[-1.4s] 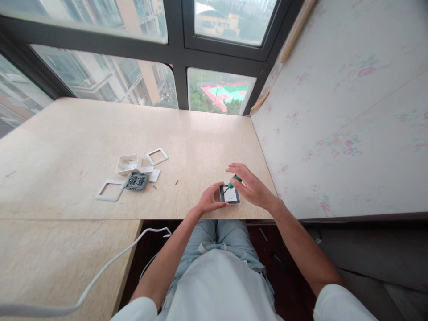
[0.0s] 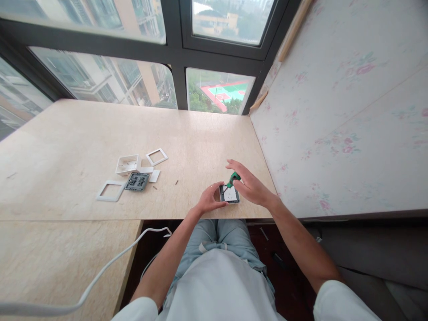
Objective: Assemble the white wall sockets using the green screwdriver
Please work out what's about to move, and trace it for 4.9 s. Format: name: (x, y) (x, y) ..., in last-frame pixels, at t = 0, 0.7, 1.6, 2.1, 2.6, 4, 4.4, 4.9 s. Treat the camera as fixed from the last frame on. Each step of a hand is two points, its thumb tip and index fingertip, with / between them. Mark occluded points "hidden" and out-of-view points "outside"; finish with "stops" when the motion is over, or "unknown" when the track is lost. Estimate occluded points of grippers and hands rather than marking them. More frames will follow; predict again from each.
green screwdriver: (231, 182) (231, 183) (233, 181) (232, 183) (231, 183) (232, 184) (234, 184) (263, 190)
right hand: (233, 180)/(224, 167) (234, 183)/(222, 170) (226, 180)/(224, 169) (231, 182)/(223, 172) (234, 183)/(222, 169) (225, 176)/(242, 178) (231, 175)/(246, 179) (269, 173)/(270, 180)

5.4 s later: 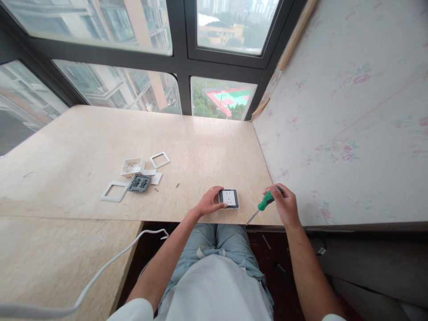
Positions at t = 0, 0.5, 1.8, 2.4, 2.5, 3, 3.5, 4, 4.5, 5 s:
green screwdriver: (263, 204) (265, 206) (265, 205) (258, 198) (257, 196) (252, 188) (253, 184) (255, 191) stops
right hand: (270, 186)/(267, 193) (273, 188)/(266, 195) (266, 182)/(260, 192) (259, 177)/(255, 187) (258, 175)/(254, 186) (253, 168)/(250, 179) (251, 163)/(249, 175) (243, 173)/(253, 182) (249, 174)/(255, 179) (253, 183)/(257, 180)

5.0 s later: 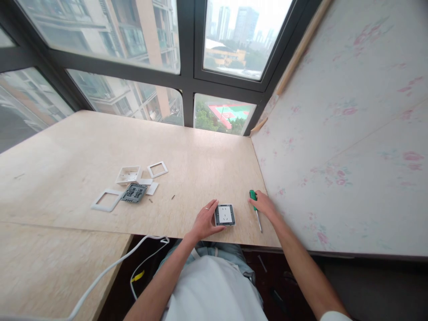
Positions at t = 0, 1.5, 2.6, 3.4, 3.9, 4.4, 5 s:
thin white cover frame: (158, 169) hidden (228, 195) (224, 209) (225, 210) (223, 209) (167, 175)
left hand: (224, 227)/(219, 201) (227, 227)/(221, 206) (219, 217)/(209, 194) (224, 224)/(216, 197) (224, 224)/(217, 198) (221, 222)/(213, 197) (173, 181)/(158, 170)

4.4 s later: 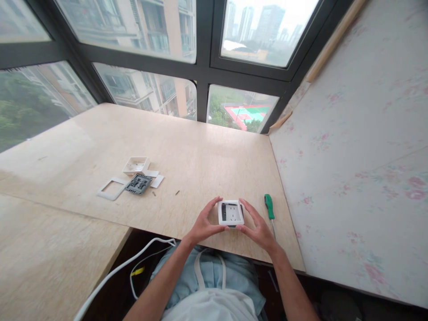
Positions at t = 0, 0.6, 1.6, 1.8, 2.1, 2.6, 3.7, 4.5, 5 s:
thin white cover frame: (231, 212) (173, 169) stops
wide white cover frame: (112, 187) (112, 187) (112, 187) (113, 191) (111, 192) (111, 184) (233, 213) stops
left hand: (228, 227)/(220, 197) (178, 176)/(163, 162) (121, 194)/(96, 179) (122, 200)/(92, 184) (119, 199)/(89, 185) (120, 196)/(85, 176) (226, 225)/(229, 194) (227, 227)/(230, 196) (228, 226)/(228, 199)

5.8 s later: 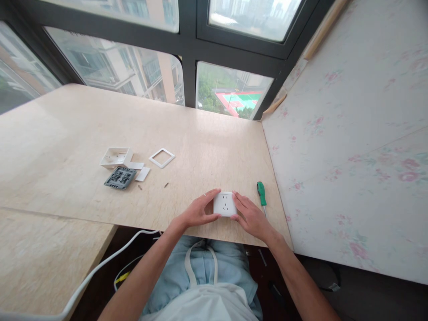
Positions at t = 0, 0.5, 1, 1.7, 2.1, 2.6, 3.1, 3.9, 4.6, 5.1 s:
green screwdriver: (263, 200) (263, 200) (263, 200) (244, 190) (243, 193) (242, 189) (242, 197) (206, 194) (237, 187) (233, 183)
white wall socket with back box: (225, 204) (225, 204) (230, 202) (278, 200) stops
wide white cover frame: (225, 203) (225, 204) (231, 202) (279, 200) stops
left hand: (220, 216)/(221, 190) (220, 220)/(219, 188) (225, 215)/(220, 182) (272, 209)/(279, 180) (270, 212)/(275, 185) (272, 212)/(271, 182) (206, 199)/(207, 188) (175, 203)/(179, 199) (177, 205)/(181, 201) (156, 205)/(160, 202)
right hand: (231, 216)/(231, 194) (232, 216)/(235, 193) (261, 214)/(263, 204) (253, 217)/(249, 210) (251, 216)/(247, 215) (250, 217)/(247, 217) (242, 210)/(243, 203) (205, 199)/(205, 188) (235, 189)/(239, 181) (219, 179)/(224, 171)

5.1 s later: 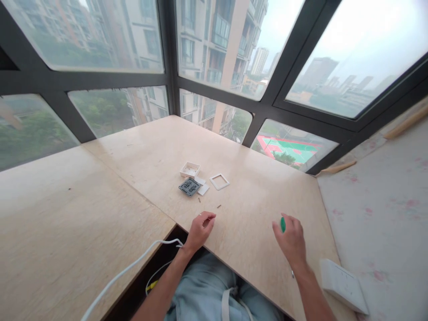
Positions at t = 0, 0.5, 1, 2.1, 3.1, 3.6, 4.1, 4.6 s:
empty white back box: (190, 170) (191, 171) (191, 170) (245, 231) (251, 247) stops
left hand: (214, 220)/(217, 218) (214, 225)/(220, 223) (215, 225)/(220, 223) (243, 245)/(236, 214) (248, 262)/(247, 227) stops
right hand: (274, 220)/(278, 213) (194, 177)/(200, 165) (192, 177)/(194, 161) (253, 249)/(257, 219) (254, 236)/(250, 234) (259, 238)/(254, 236) (261, 239)/(256, 232) (260, 236)/(258, 236)

